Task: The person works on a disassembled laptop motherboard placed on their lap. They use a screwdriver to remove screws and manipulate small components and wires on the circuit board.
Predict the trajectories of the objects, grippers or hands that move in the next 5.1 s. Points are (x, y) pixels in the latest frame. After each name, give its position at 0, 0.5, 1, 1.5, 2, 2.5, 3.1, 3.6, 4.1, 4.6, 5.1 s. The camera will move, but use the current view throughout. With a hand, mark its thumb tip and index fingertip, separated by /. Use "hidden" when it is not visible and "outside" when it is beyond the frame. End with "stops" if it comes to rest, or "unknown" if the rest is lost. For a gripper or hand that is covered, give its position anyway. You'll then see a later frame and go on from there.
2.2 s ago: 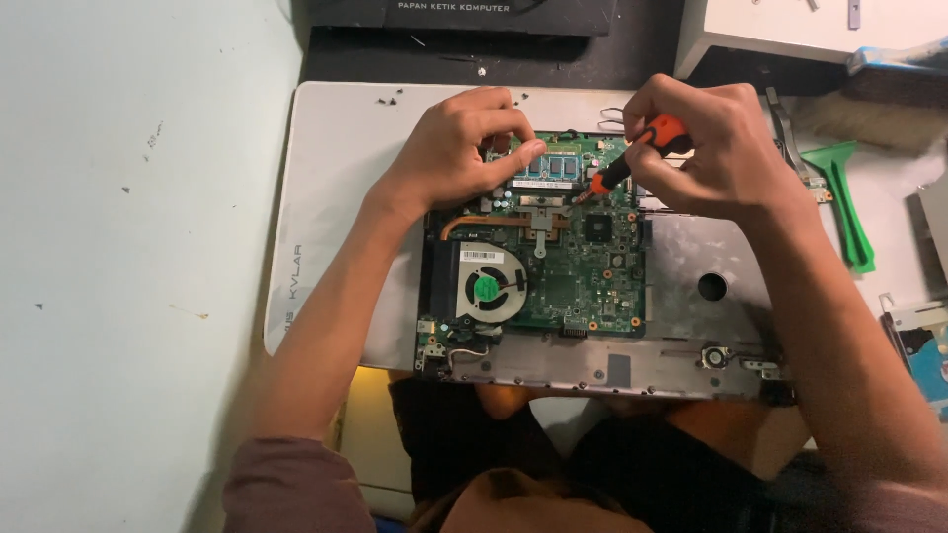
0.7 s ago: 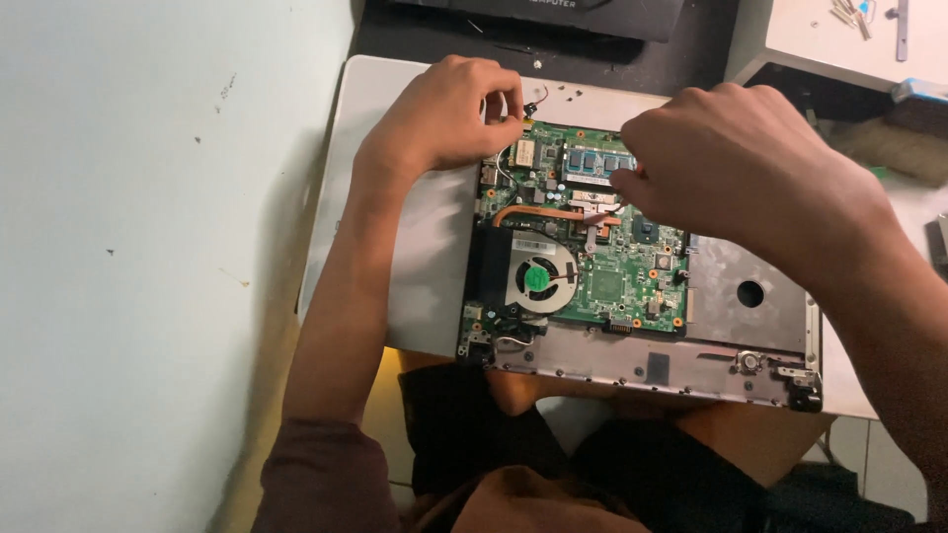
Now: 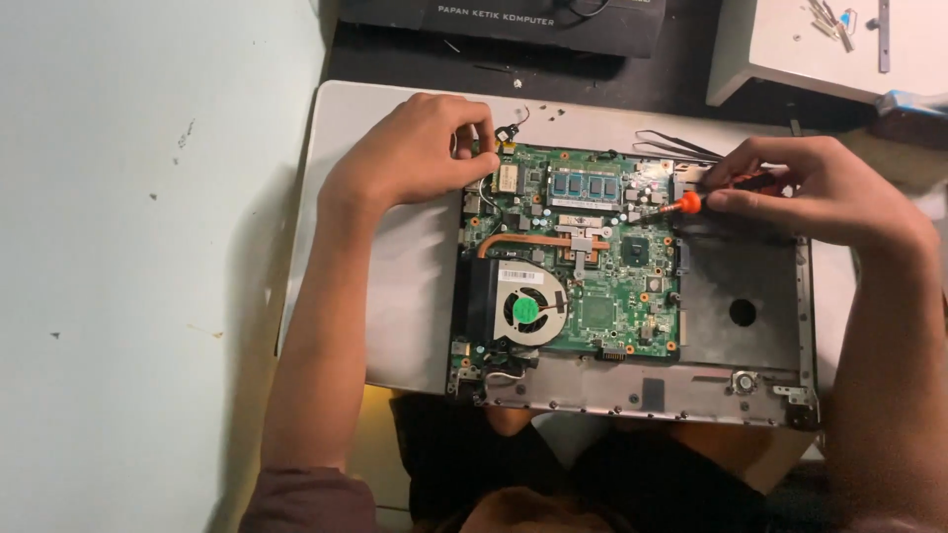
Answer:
orange and black screwdriver: (711, 198) (669, 221) stops
curved black tweezers: (690, 150) (673, 145) (529, 166) (527, 154) (520, 163) (536, 143) (528, 124) (535, 126) (538, 127) (543, 113) (534, 137)
left hand: (486, 160)/(483, 165) (487, 163)/(475, 161) (478, 118)/(461, 128) (480, 119)/(465, 133) stops
right hand: (716, 204)/(709, 195) (673, 152)/(677, 147) (545, 170)/(552, 181) (524, 170)/(555, 195) (522, 176)/(546, 180) (526, 157)/(541, 158) (518, 157)/(519, 156) (515, 154)/(530, 168) (512, 155)/(528, 162) (512, 138)/(530, 150) (510, 167)/(523, 164)

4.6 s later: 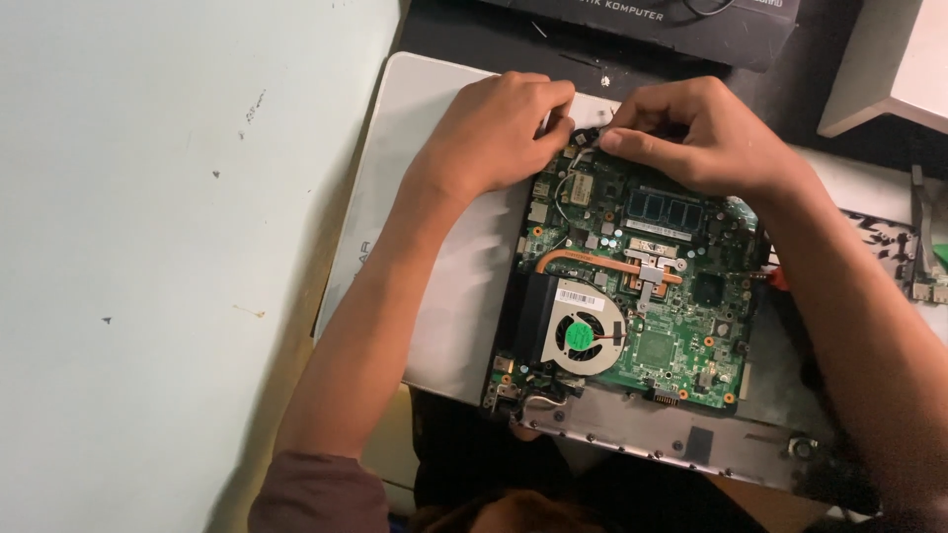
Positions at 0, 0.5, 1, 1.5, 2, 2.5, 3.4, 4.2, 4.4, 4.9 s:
curved black tweezers: (658, 130) (641, 155) (638, 156) (644, 149) (689, 69) (802, 168) (857, 198) (868, 193) (840, 196) (827, 188)
left hand: (563, 120)/(545, 130) (564, 119)/(546, 130) (564, 119)/(546, 131) (566, 119)/(546, 130) (590, 123)/(558, 125) (558, 184)/(544, 180) (566, 154)/(525, 162) (604, 132)/(575, 144) stops
right hand: (601, 143)/(616, 159) (592, 176)/(605, 173) (587, 179)/(604, 178) (588, 167)/(608, 185) (687, 53)/(693, 85) (789, 162)/(798, 170) (844, 200)/(863, 200) (845, 193)/(852, 186) (826, 201)/(824, 191) (874, 239)/(880, 228)

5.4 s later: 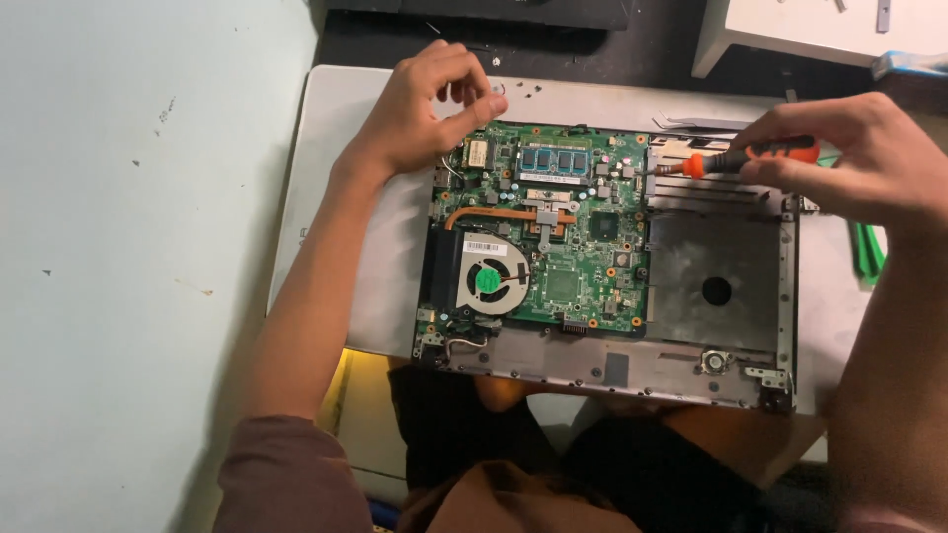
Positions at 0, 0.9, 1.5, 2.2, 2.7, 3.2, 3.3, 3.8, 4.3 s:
orange and black screwdriver: (724, 161) (645, 190) (623, 182) (584, 193) (585, 181) (597, 167) (596, 173) (594, 167) (587, 169)
left hand: (505, 104)/(477, 116) (540, 146)/(529, 148) (547, 147)/(530, 146) (543, 152)/(524, 148) (541, 147)/(524, 144) (542, 147)/(521, 141) (539, 143)/(522, 141) (539, 147)/(526, 143) (532, 144)/(518, 142)
right hand: (748, 170)/(737, 165) (666, 178)/(655, 178) (633, 169)/(638, 168) (570, 170)/(656, 180) (568, 181)/(632, 190) (550, 164)/(599, 129) (562, 127)/(630, 145) (565, 166)/(573, 125) (586, 177)/(584, 134)

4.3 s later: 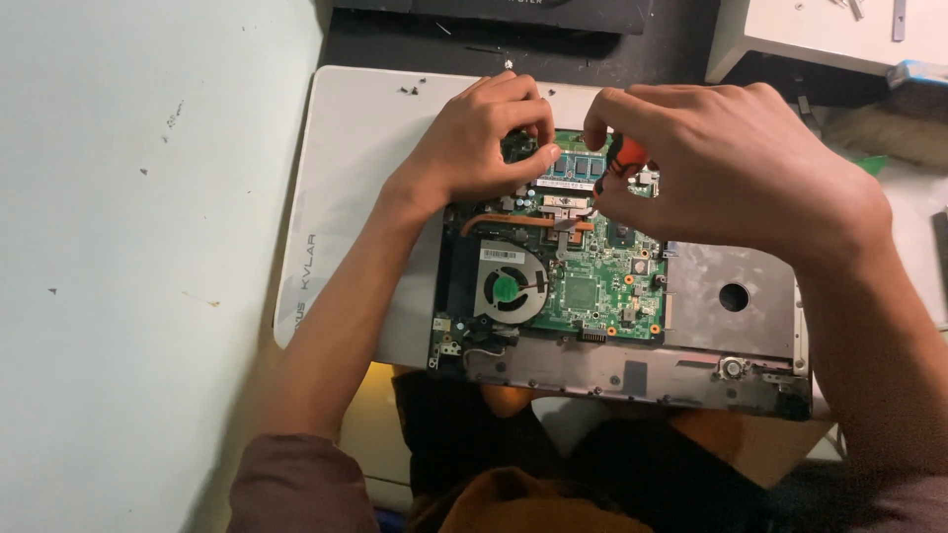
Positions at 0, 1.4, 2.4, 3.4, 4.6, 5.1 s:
orange and black screwdriver: (612, 176) (612, 169) (623, 174) (613, 174) (582, 213) (563, 241)
right hand: (615, 185)/(611, 142) (576, 197)/(627, 135) (571, 197)/(609, 130) (603, 179)/(623, 149) (564, 205)/(577, 206) (557, 238)/(599, 247)

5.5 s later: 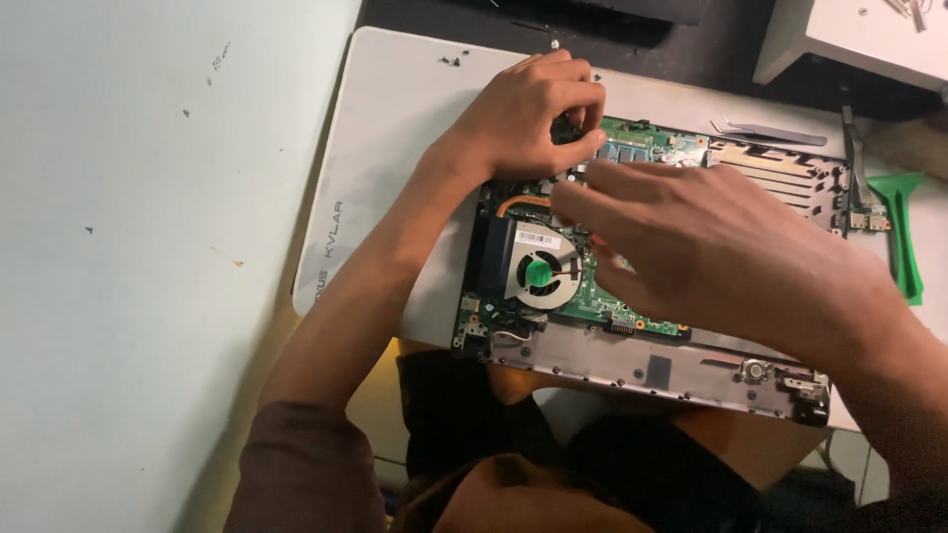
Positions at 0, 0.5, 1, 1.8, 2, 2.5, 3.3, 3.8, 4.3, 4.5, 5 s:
orange and black screwdriver: (598, 249) (631, 213) (626, 214) (621, 218) (622, 223) (624, 222) (626, 221) (631, 214) (636, 160) (632, 162) (599, 163)
right hand: (601, 254)/(586, 230) (604, 210)/(661, 200) (596, 217)/(678, 198) (583, 247)/(639, 199) (626, 237)/(636, 194) (613, 224)/(623, 189) (619, 218)/(620, 183) (621, 213)/(649, 206) (641, 159)/(644, 145) (638, 159)/(648, 148) (590, 167)/(648, 179)

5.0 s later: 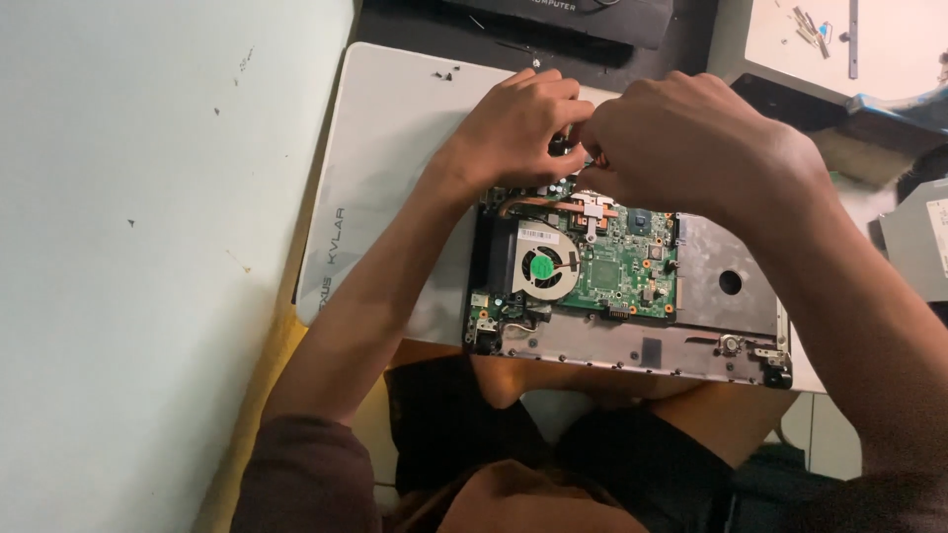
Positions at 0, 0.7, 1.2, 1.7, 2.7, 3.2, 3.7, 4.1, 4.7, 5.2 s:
orange and black screwdriver: (597, 163) (595, 157) (609, 165) (595, 151) (610, 154) (601, 147) (590, 154) (601, 142) (604, 146) (593, 152)
left hand: (580, 149)/(563, 142) (584, 163)/(559, 141) (582, 153)/(565, 144) (557, 151)/(557, 142) (570, 141)/(564, 141) (563, 157)/(570, 137) (568, 139)/(557, 140) (562, 152)/(565, 141) (551, 149)/(561, 141) (573, 144)/(560, 141)
right hand: (589, 167)/(641, 175) (578, 162)/(575, 146) (604, 173)/(618, 165) (561, 144)/(598, 133) (588, 163)/(610, 129) (555, 161)/(602, 119) (588, 165)/(582, 139) (565, 155)/(601, 102) (560, 164)/(592, 121) (592, 166)/(573, 138)

